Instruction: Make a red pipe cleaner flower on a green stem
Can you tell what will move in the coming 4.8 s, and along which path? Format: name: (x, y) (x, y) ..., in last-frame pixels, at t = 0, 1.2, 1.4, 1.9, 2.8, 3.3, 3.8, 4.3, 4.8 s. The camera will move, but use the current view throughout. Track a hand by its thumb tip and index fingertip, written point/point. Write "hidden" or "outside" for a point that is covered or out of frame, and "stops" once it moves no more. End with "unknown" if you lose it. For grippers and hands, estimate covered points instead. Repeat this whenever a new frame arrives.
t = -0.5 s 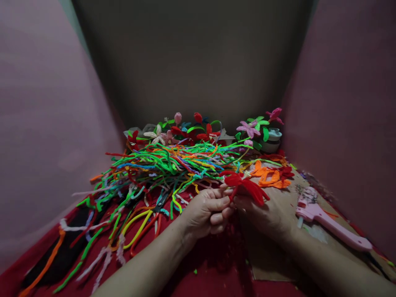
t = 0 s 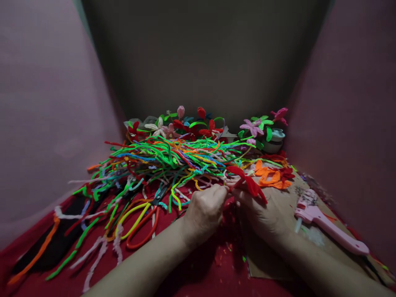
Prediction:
left hand: (229, 198)/(232, 199) (234, 193)/(235, 203) (233, 193)/(235, 204) (232, 194)/(234, 207) (236, 194)/(237, 206) (234, 197)/(234, 208) (234, 198)/(234, 210) (229, 201)/(238, 198) (237, 199)/(237, 211)
right hand: (234, 191)/(236, 197) (238, 192)/(228, 186) (236, 189)/(228, 183) (234, 192)/(225, 183) (238, 189)/(228, 184) (236, 195)/(224, 186) (236, 195)/(225, 188) (238, 198)/(231, 189) (235, 193)/(229, 186)

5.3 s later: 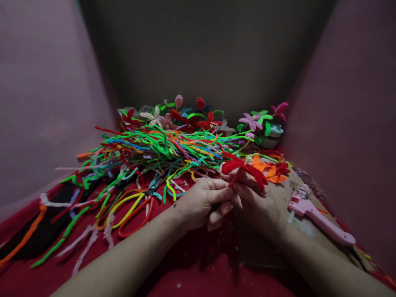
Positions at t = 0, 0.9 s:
left hand: (236, 189)/(236, 202) (233, 190)/(232, 194)

